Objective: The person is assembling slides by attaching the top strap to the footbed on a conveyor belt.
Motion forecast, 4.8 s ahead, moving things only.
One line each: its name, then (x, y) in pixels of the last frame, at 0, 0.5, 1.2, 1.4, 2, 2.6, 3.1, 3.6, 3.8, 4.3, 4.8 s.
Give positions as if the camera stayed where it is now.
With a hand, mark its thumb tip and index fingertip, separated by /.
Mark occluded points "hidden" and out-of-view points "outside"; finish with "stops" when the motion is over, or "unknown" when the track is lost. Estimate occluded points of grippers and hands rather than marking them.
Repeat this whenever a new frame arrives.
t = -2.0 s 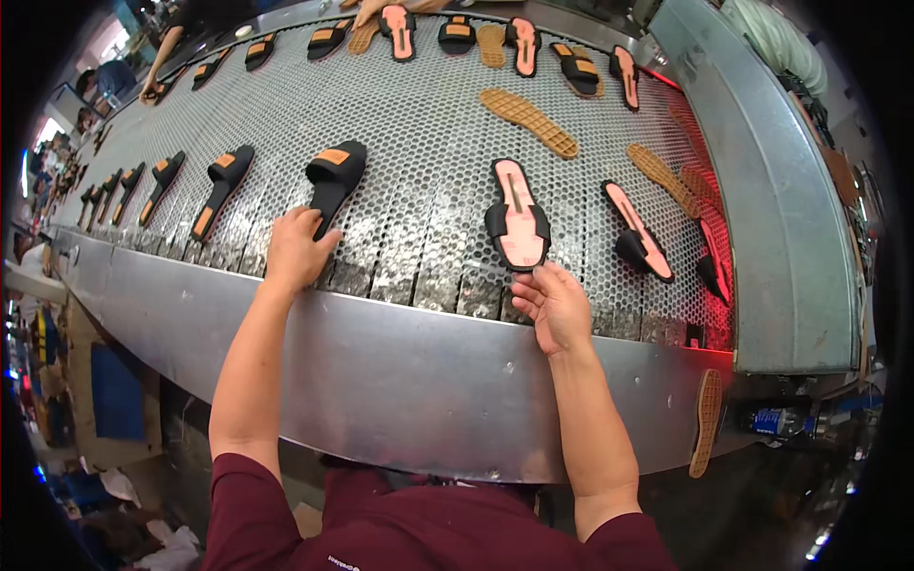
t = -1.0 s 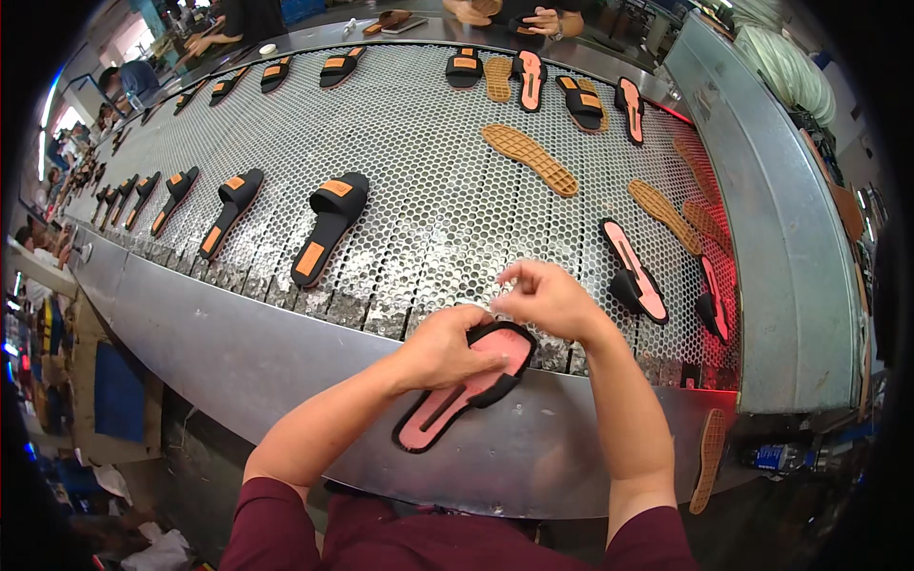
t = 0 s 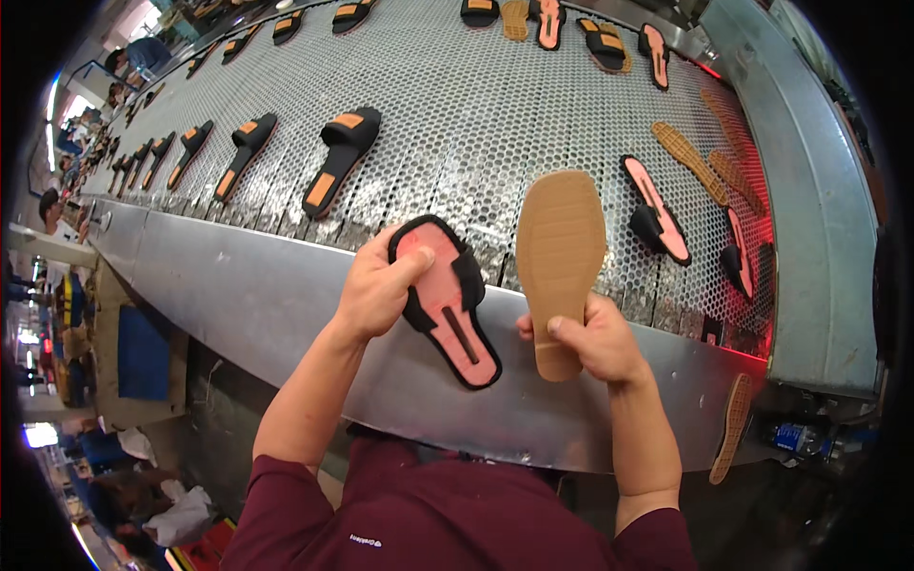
black slide upper with pink underside: (444, 301) (462, 308) (504, 334) (508, 341) (515, 348) (532, 349) (542, 351) (558, 355) (559, 358) (575, 332) (604, 358)
tan rubber sole: (560, 271) (488, 338) (513, 346) (517, 353) (522, 360) (552, 361) (566, 363) (584, 368) (585, 370) (601, 330) (624, 359)
left hand: (427, 249)/(435, 242) (472, 317)/(471, 253) (502, 310)/(506, 282) (506, 315)/(511, 299) (502, 314)/(500, 302) (576, 390)/(591, 335) (585, 393)/(600, 338) (590, 392)/(612, 346) (600, 392)/(619, 350) (596, 384)/(585, 373) (599, 393)/(598, 391)
right hand: (550, 321)/(533, 299) (492, 373)/(488, 362) (511, 379)/(505, 372) (513, 382)/(508, 374) (537, 403)/(545, 390) (597, 362)/(596, 333) (612, 349)/(587, 348) (620, 365)/(599, 355) (609, 370)/(599, 358) (640, 378)/(621, 369) (613, 366)/(594, 364)

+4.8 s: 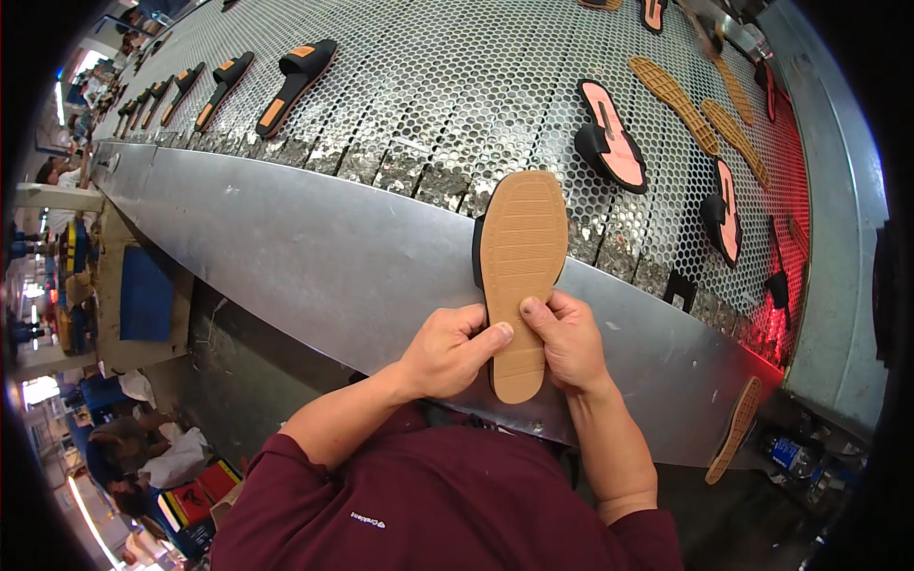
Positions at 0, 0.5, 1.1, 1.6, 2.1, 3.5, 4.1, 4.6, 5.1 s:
black slide upper with pink underside: (514, 285) (409, 76) (420, 96) stops
tan rubber sole: (521, 283) (429, 72) hidden hidden hidden hidden hidden hidden hidden
black slide upper with pink underside: (611, 136) (611, 136) (553, 259) (517, 289) (534, 287) (590, 346) (580, 338) (591, 346) (613, 350)
tan rubber sole: (674, 104) (674, 104) (674, 104) (659, 97) (657, 217) (586, 356) (569, 344) (576, 349) (594, 352)
left hand: (505, 327)/(511, 328) (409, 128)/(389, 122) (594, 280)/(607, 205) (545, 246)/(532, 235) (541, 226)/(545, 229) (595, 311)/(601, 303) (537, 289)/(550, 281) (620, 399)/(648, 347) (620, 396)/(654, 346)
right hand: (527, 299)/(509, 295) (628, 192)/(604, 201) (627, 240)/(622, 243) (654, 124)/(681, 114) (657, 257)/(633, 230) (580, 373)/(569, 359) (605, 393)/(602, 378) (635, 372)/(636, 339) (657, 363)/(632, 365)

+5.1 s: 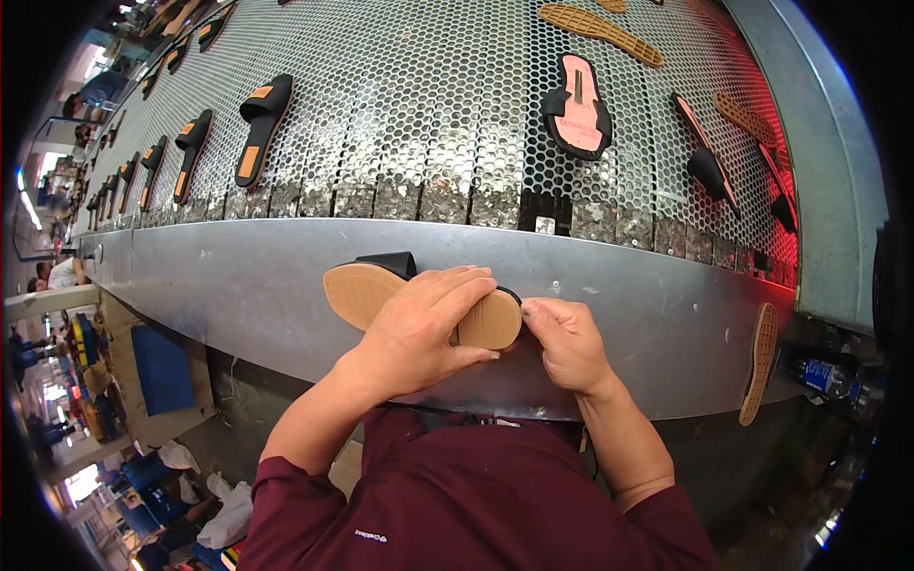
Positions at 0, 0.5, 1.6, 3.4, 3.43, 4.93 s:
black slide upper with pink underside: (420, 298) (436, 301) (512, 293) (384, 123) stops
tan rubber sole: (421, 307) (446, 311) (508, 299) hidden hidden hidden
black slide upper with pink underside: (577, 106) (577, 106) (577, 106) (525, 303) (523, 303) (580, 302)
tan rubber sole: (600, 33) (600, 33) (600, 33) (575, 34) (568, 39) (607, 323)
left hand: (485, 353)/(492, 282) (502, 352)/(511, 285) (509, 334)/(518, 337) (534, 258)/(527, 240) (533, 258)/(530, 242) (606, 289)/(597, 256)
right hand: (527, 304)/(498, 314) (537, 314)/(516, 314) (530, 309)/(514, 307) (593, 75)/(620, 59) (590, 77)/(616, 62) (608, 351)/(599, 346)

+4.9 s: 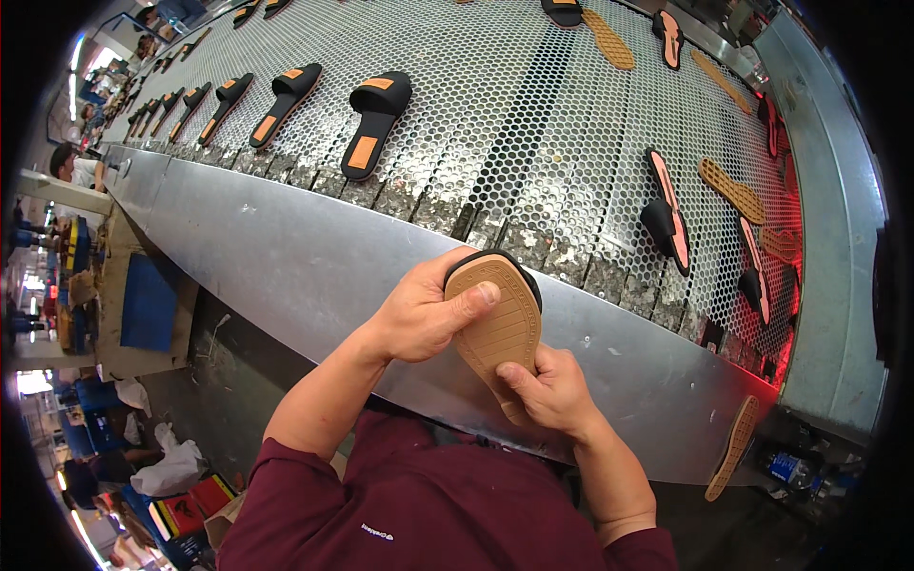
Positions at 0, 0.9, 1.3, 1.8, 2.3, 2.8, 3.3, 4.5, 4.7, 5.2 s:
black slide upper with pink underside: (494, 317) (516, 333) (508, 336) (521, 342) (532, 349) (551, 327) (587, 359) (485, 154) stops
tan rubber sole: (497, 331) (545, 349) (557, 352) (584, 361) (601, 371) (610, 341) (633, 372) hidden hidden hidden
black slide upper with pink underside: (664, 211) (664, 211) (664, 211) (664, 211) (664, 211) (664, 211) (664, 211) (682, 361) (693, 360) (684, 371)
tan rubber sole: (731, 190) (731, 190) (731, 190) (731, 190) (731, 190) (731, 190) (731, 190) (731, 190) (739, 199) (650, 244)
left hand: (494, 291)/(506, 268) (508, 346)/(507, 292) (552, 385)/(576, 333) (561, 397)/(587, 339) (578, 392)/(598, 344) (578, 374)/(576, 365) (580, 396)/(587, 388) (651, 327)/(634, 298) (644, 324)/(625, 306) (626, 311)/(623, 305)
right hand: (500, 364)/(498, 361) (584, 363)/(587, 328) (601, 346)/(585, 336) (606, 351)/(577, 350) (593, 369)/(587, 354) (610, 391)/(600, 371) (596, 372)/(578, 370) (679, 217)/(695, 194) (678, 176)/(706, 159) (662, 268)/(671, 250)

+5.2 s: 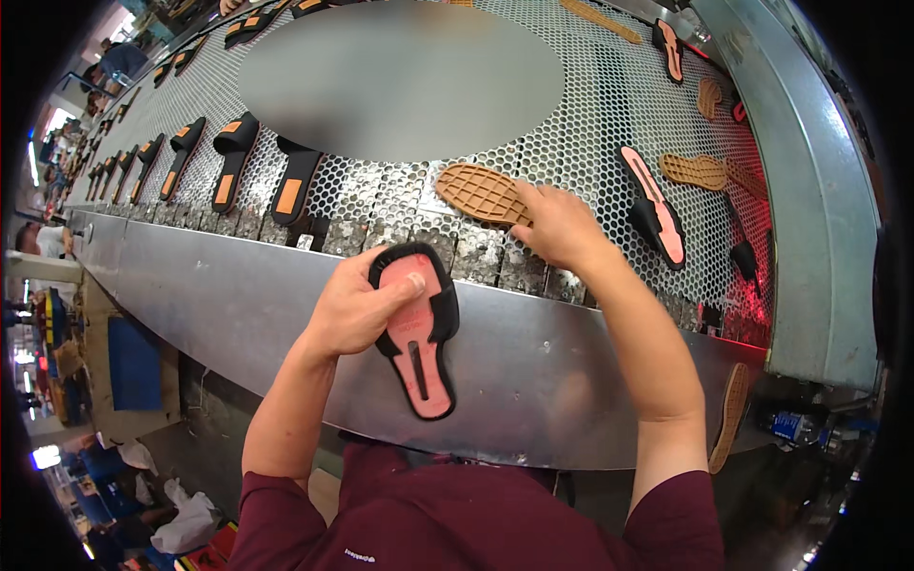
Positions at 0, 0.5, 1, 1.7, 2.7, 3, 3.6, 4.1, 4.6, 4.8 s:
black slide upper with pink underside: (416, 330) (442, 325) (468, 346) (493, 361) (539, 357) (532, 372) (560, 369) (568, 376) (582, 334) (598, 341)
tan rubber sole: (500, 201) (514, 337) (477, 365) (497, 376) (544, 374) (531, 381) (555, 377) (560, 384) (577, 327) (592, 330)
left hand: (421, 276)/(426, 271) (420, 275)/(437, 265) (469, 348)/(470, 290) (489, 340)/(494, 312) (485, 346)/(463, 311) (567, 405)/(590, 353) (583, 403)/(598, 346) (592, 408)/(606, 361) (598, 425)/(597, 391) (595, 394)/(588, 379)
right hand: (521, 224)/(531, 202) (521, 374)/(503, 357) (482, 401)/(475, 384) (500, 401)/(492, 390) (594, 388)/(590, 356) (592, 379)/(590, 344) (624, 355)/(595, 375) (610, 381)/(598, 367) (632, 372)/(621, 357) (621, 395)/(610, 377)

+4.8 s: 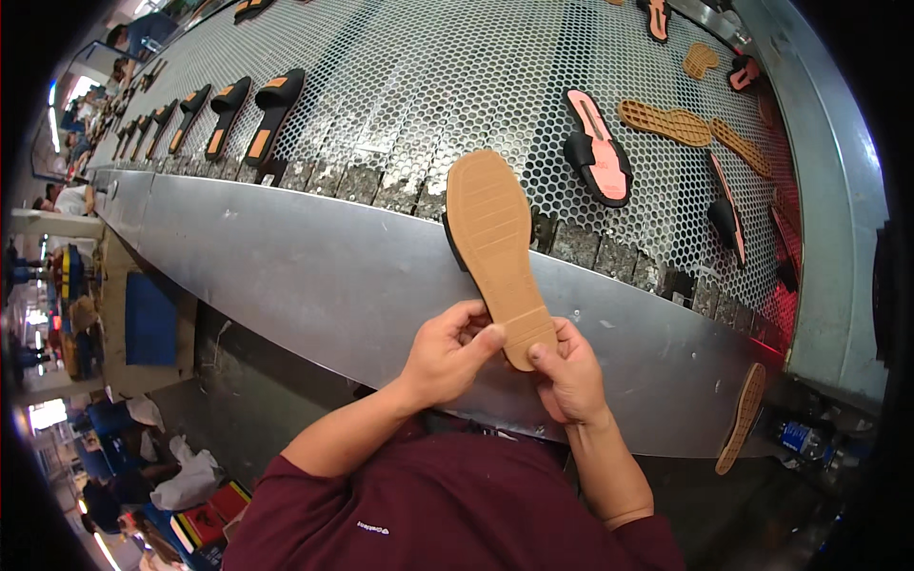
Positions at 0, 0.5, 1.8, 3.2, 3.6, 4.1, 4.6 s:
black slide upper with pink underside: (488, 263) (525, 291) hidden (418, 115) stops
tan rubber sole: (497, 258) (528, 292) hidden hidden hidden hidden hidden
black slide upper with pink underside: (597, 148) (597, 148) (535, 290) (519, 265) (551, 271) (583, 294) (600, 307)
tan rubber sole: (665, 123) (665, 123) (665, 123) (597, 309) (584, 316) (611, 320) (623, 323)
left hand: (500, 333)/(501, 318) (507, 351)/(507, 352) (587, 272)/(575, 236) (530, 219)/(528, 204) (589, 285)/(578, 225) (630, 303)/(616, 228) (642, 301)/(637, 247)
right hand: (537, 342)/(532, 322) (535, 317)/(518, 315) (613, 178)/(625, 156) (602, 342)/(590, 317) (585, 349)/(570, 335) (612, 355)/(597, 338) (623, 357)/(608, 344)

